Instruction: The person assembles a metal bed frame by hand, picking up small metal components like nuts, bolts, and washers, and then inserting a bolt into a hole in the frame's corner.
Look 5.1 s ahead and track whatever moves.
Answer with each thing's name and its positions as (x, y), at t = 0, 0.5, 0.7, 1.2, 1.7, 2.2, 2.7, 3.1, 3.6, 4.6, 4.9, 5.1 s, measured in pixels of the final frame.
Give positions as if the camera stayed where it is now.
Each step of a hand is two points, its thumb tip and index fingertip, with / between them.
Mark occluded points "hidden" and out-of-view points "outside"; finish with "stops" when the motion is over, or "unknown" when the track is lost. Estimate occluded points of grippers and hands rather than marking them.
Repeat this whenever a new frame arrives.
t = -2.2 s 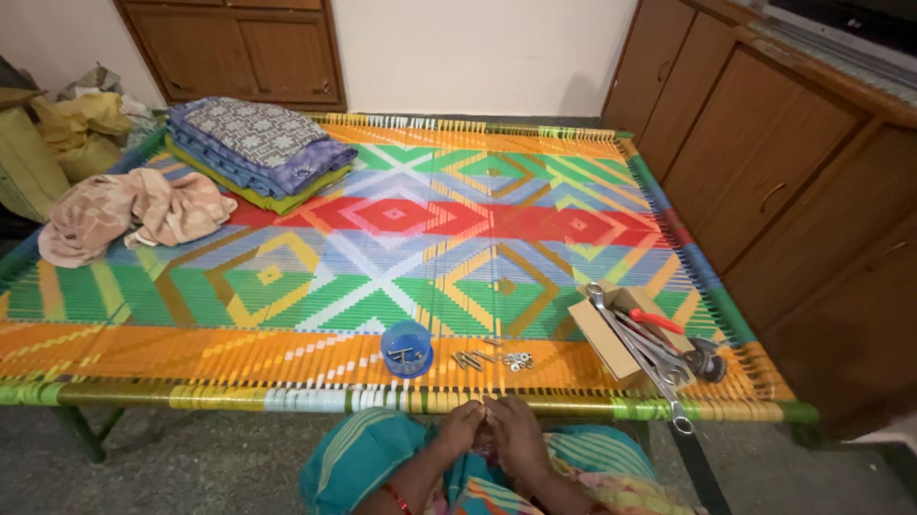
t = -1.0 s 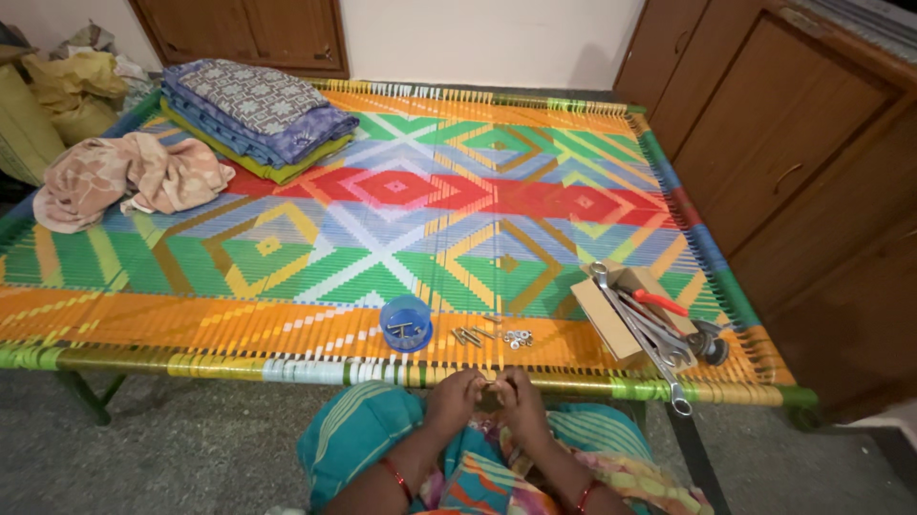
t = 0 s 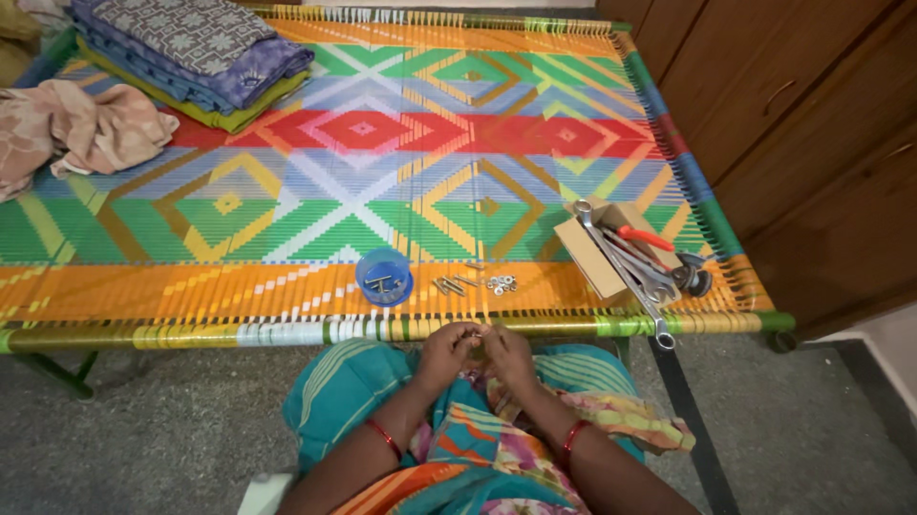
metal bolt: (476, 335) (478, 336) (471, 330) (463, 319) (440, 313) (449, 311) (456, 310) (458, 313) (465, 313) (461, 312) stops
small metal washer: hidden hidden hidden hidden hidden hidden hidden (497, 291) (471, 307) (464, 311) hidden hidden
left hand: (473, 338)/(479, 328) (473, 341)/(477, 326) (466, 331)/(472, 321) (464, 323)/(462, 313) (449, 316)/(445, 307) (455, 313)/(452, 308) (460, 311)/(458, 307) (458, 314)/(459, 307) (458, 314)/(463, 309) (455, 311)/(459, 314) stops
right hand: (484, 328)/(488, 344) (488, 327)/(487, 352) (505, 321)/(511, 329) (781, 434)/(813, 384) (474, 385)/(475, 379) (506, 292)/(501, 287) (489, 299)/(489, 297) (499, 289)/(498, 289) (476, 308)/(473, 301) (463, 314)/(461, 307) (458, 314)/(457, 308) (464, 311)/(462, 298)

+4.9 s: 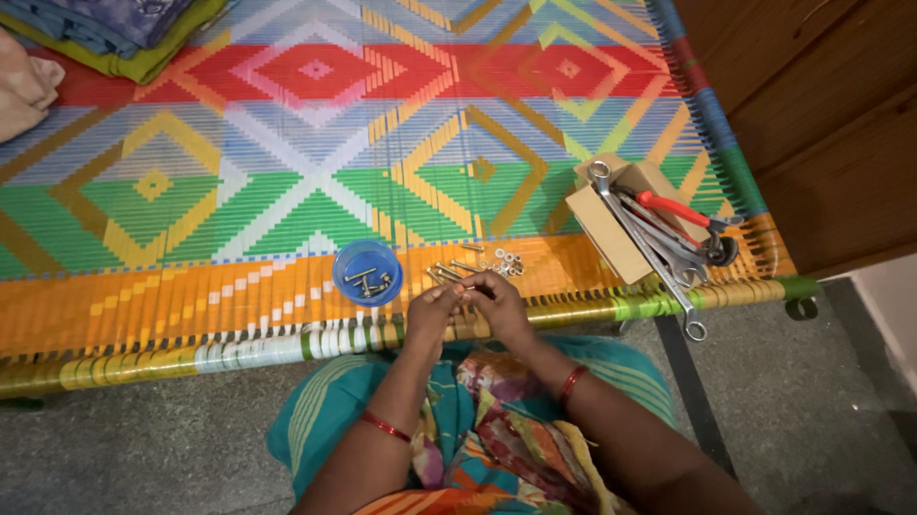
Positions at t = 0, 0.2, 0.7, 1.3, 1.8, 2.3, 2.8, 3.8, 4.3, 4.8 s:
metal bolt: (464, 289) (459, 286) (442, 282) (446, 282) (448, 284) (449, 284) (435, 281) (443, 275) stops
small metal washer: hidden hidden hidden (484, 257) (451, 278) (452, 282) hidden hidden hidden hidden
small metal washer: hidden hidden hidden hidden hidden hidden hidden (478, 256) (454, 264) (447, 270)
left hand: (459, 288)/(463, 290) (454, 285)/(461, 286) (440, 280)/(445, 281) (442, 281)/(448, 282) (444, 282)/(449, 284) (443, 282)/(449, 291) (429, 276)/(439, 286) (437, 276)/(445, 278) (436, 275)/(441, 276) (437, 272)/(441, 272)
right hand: (464, 293)/(463, 286) (471, 288)/(467, 273) (503, 264)/(502, 259) (487, 264)/(493, 261) (461, 280)/(452, 273) (455, 284)/(447, 272) (489, 260)/(490, 256) (482, 258)/(480, 253) (461, 270)/(461, 257) (452, 280)/(453, 277)

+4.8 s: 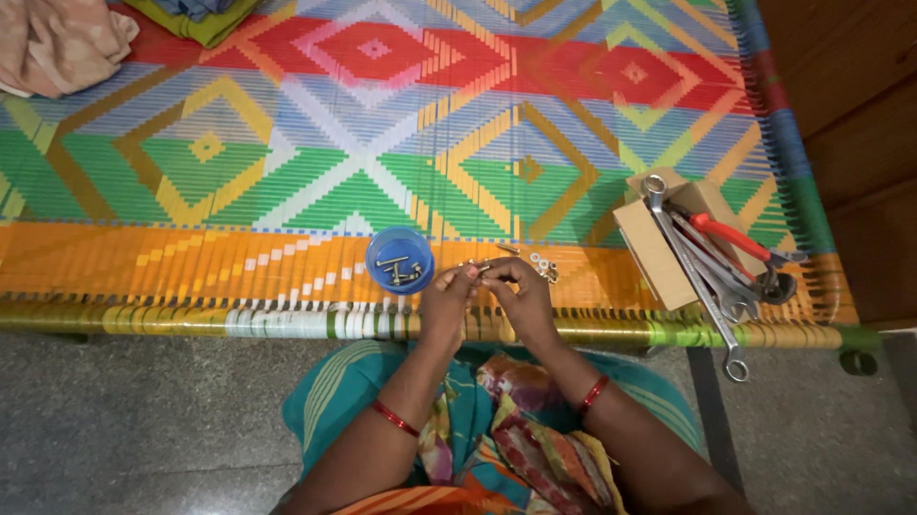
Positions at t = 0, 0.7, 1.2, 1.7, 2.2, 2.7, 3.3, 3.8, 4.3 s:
small metal nut: hidden hidden hidden hidden (515, 260) (491, 271) (494, 273) (494, 273) (507, 268)
left hand: (472, 268)/(476, 268) (477, 274)/(484, 266) (485, 275)/(487, 269) (478, 271)/(480, 266) (480, 274)/(482, 265) (479, 274)/(481, 266) (481, 274)/(484, 271) (485, 277)/(488, 282) (488, 276)/(491, 273)
right hand: (487, 280)/(489, 277) (494, 276)/(489, 264) (497, 279)/(491, 265) (529, 275)/(525, 271) (515, 269)/(517, 262) (499, 274)/(496, 266) (501, 275)/(497, 267) (499, 278)/(499, 272) (525, 264)/(517, 264)

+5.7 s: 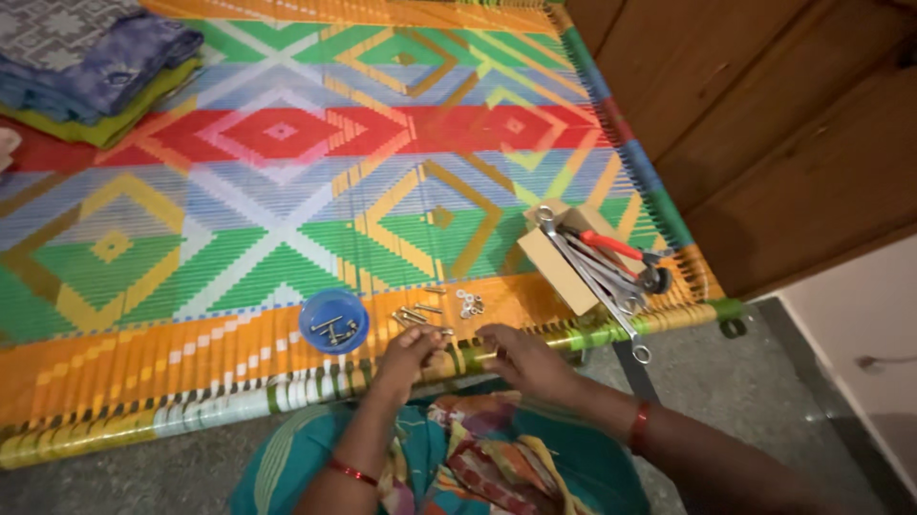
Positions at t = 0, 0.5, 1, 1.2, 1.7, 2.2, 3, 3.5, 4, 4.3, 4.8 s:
metal bolt: (443, 332) (435, 335) (443, 353) (443, 350) (450, 360) (444, 357) (449, 360) stops
left hand: (435, 334)/(439, 335) (425, 332)/(436, 338) (431, 349)/(443, 359) (430, 350)/(442, 359) (440, 356)/(447, 365) (435, 354)/(442, 356) (441, 353)/(444, 356) (451, 357)/(451, 352) (442, 351)/(444, 362) stops
right hand: (491, 359)/(482, 328) (560, 405)/(525, 369) (511, 374)/(499, 343) (456, 361)/(453, 338) (463, 372)/(462, 360) (459, 359)/(461, 349) stops

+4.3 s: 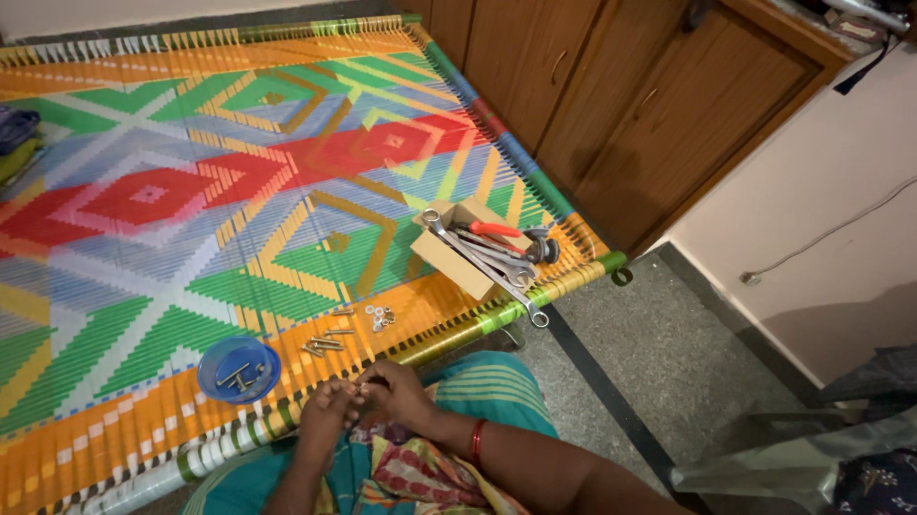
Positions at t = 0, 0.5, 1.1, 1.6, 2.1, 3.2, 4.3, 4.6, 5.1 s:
metal bolt: (357, 388) (354, 390) (344, 394) stops
left hand: (347, 389)/(352, 392) (344, 392)/(351, 393) (331, 391)/(332, 389) (336, 400)/(341, 397) (340, 403)/(339, 396) (333, 406)/(332, 393) (327, 398)/(329, 391) (336, 400)/(343, 403) (333, 404)/(335, 391)
right hand: (364, 387)/(364, 382) (364, 389)/(363, 384) (357, 396)/(354, 389) (357, 396)/(353, 390) (355, 395)/(356, 392) (352, 396)/(354, 398) (352, 396)/(351, 389) stops

